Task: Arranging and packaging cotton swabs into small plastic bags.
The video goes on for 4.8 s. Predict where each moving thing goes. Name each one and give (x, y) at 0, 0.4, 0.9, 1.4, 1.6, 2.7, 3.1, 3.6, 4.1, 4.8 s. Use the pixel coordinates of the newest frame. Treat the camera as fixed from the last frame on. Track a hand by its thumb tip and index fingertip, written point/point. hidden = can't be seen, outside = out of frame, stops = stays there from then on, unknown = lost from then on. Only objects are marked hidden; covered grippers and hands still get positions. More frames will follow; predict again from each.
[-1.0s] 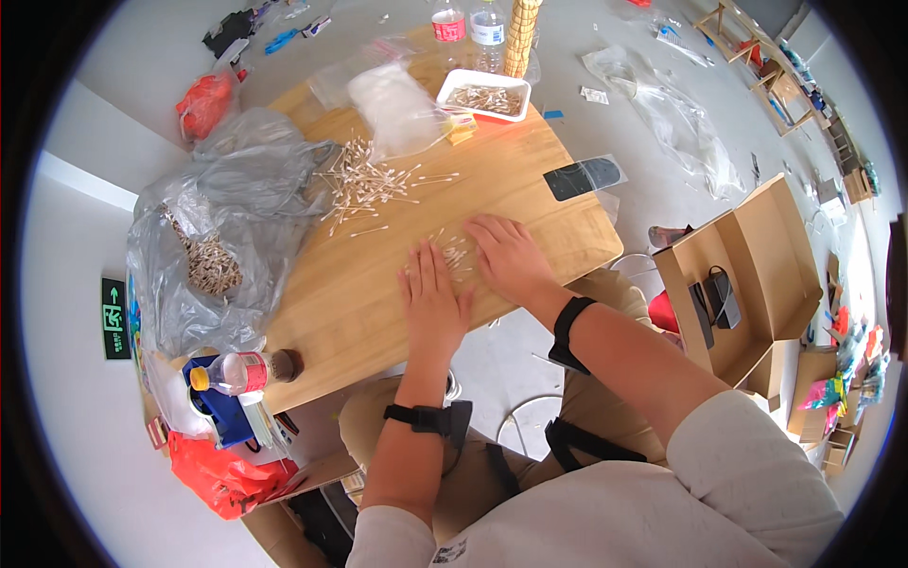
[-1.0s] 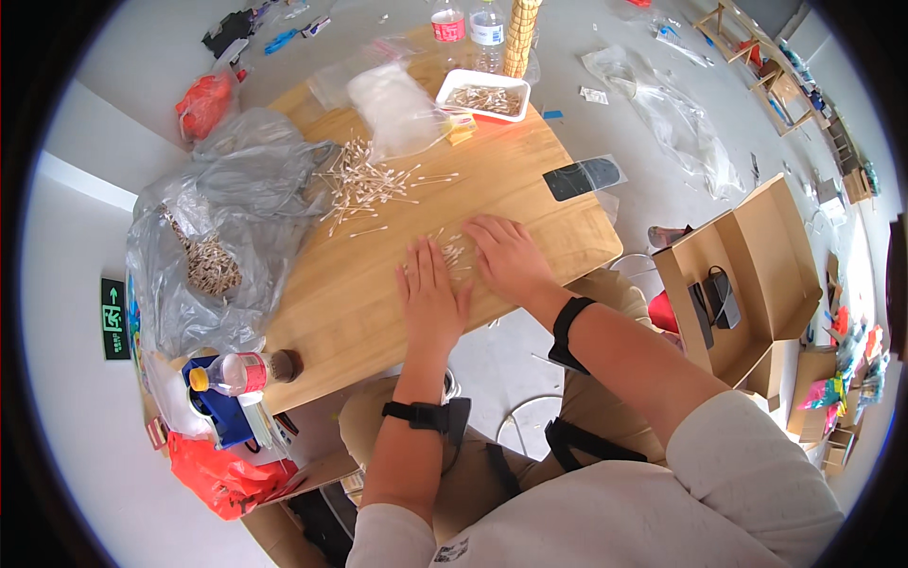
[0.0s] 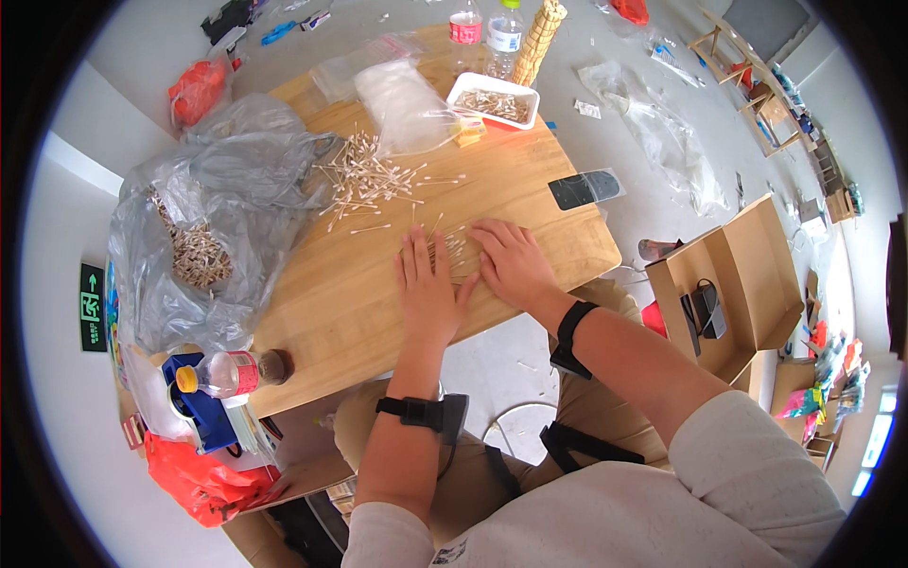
small bunch of cotton swabs: (451, 253) (449, 257) (449, 257) (446, 257) (447, 255) (456, 262) (455, 257) (460, 269) (457, 260) (457, 255)
left hand: (480, 275)/(443, 233) (442, 256)/(431, 231) (444, 259)/(444, 237) (435, 246)/(427, 239) (438, 247)/(434, 241) (454, 281)/(453, 252) (483, 281)/(442, 244) (496, 295)/(449, 257) (492, 283)/(445, 244) (485, 285)/(447, 245)

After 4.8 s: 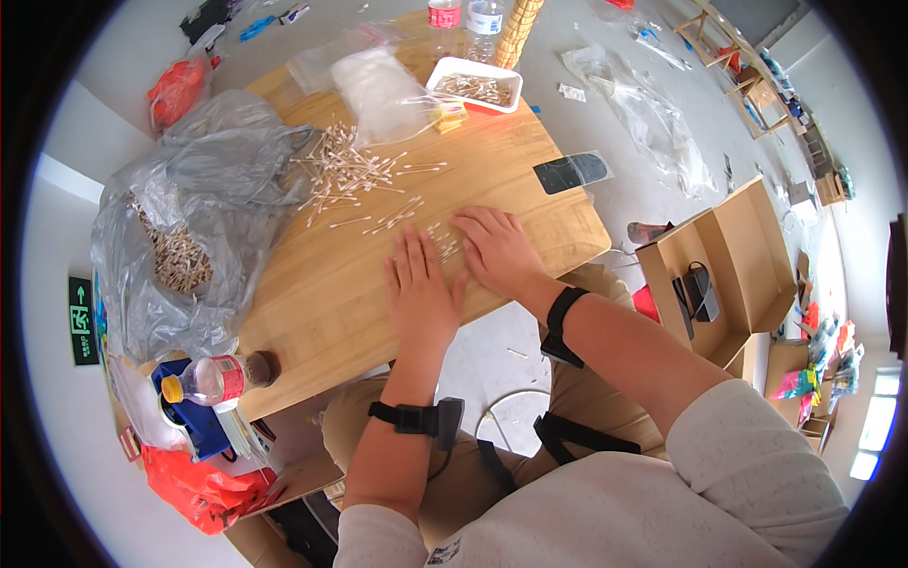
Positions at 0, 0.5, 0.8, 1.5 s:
left hand: (471, 274)/(431, 235) (473, 284)/(433, 249) (419, 257)/(418, 232) (425, 255)/(432, 230)

